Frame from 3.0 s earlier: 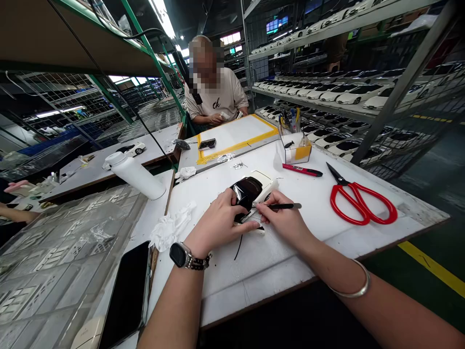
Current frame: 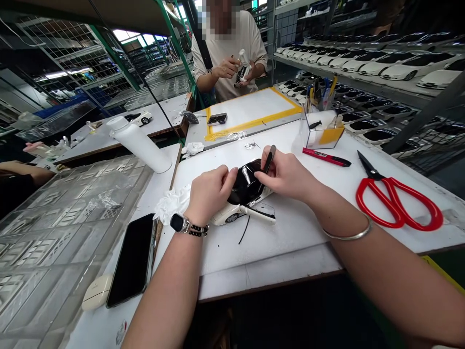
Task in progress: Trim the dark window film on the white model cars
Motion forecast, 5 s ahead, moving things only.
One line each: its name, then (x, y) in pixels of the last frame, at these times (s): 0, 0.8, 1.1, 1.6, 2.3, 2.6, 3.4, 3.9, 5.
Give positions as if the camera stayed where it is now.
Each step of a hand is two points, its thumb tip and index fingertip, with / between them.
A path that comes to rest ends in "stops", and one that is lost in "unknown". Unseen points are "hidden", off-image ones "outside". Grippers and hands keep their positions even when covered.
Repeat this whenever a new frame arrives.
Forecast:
white model car with dark windows: (242, 192) (244, 192) (244, 192) (251, 188) (246, 189) (246, 189) (248, 187) (244, 189) (241, 191)
black tweezers: (267, 163) (266, 166) (262, 168) (359, 111) (348, 113) (345, 93) (415, 85) (289, 157) (277, 168)
right hand: (258, 176)/(265, 169) (258, 176)/(263, 173) (255, 178)/(258, 175) (347, 98)/(325, 110) (348, 105)/(352, 96) (338, 101)/(329, 98) (407, 59)/(405, 62) (267, 161)/(264, 163) (262, 168)/(257, 173)

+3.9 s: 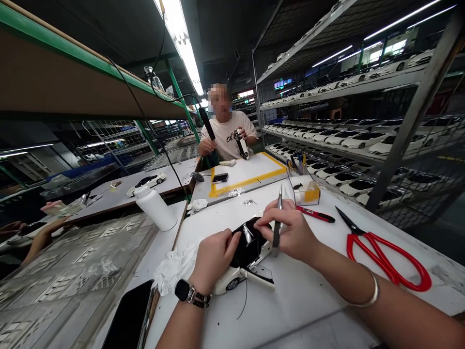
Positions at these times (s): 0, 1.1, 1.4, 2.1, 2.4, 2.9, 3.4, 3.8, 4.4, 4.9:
black tweezers: (278, 222) (270, 231) (270, 231) (270, 231) (270, 234) (279, 225) (366, 167) (345, 172) (323, 181) (342, 170)
left hand: (238, 234)/(229, 249) (238, 234)/(229, 250) (238, 234)/(228, 249) (238, 235)/(228, 250) (239, 234)/(229, 248) (238, 235)/(229, 251) (257, 264)/(247, 223) (263, 277)/(253, 228) (259, 251)/(253, 229) (262, 247)/(253, 229)
right hand: (261, 225)/(259, 227) (258, 231)/(254, 236) (259, 230)/(255, 234) (259, 231)/(256, 235) (259, 231)/(256, 236) (261, 228)/(258, 229) (359, 159)/(363, 158) (338, 165)/(339, 166) (316, 181)/(315, 174) (329, 169)/(329, 164)

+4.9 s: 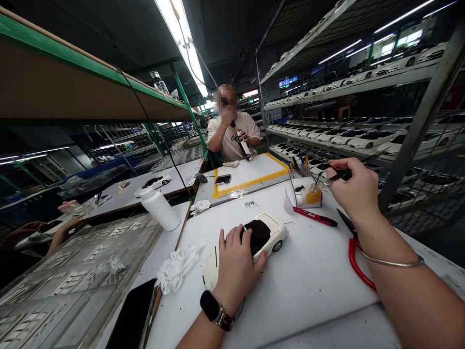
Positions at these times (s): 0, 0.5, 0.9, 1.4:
left hand: (261, 250)/(253, 232) (263, 284)/(245, 223) (244, 293)/(228, 232) unknown

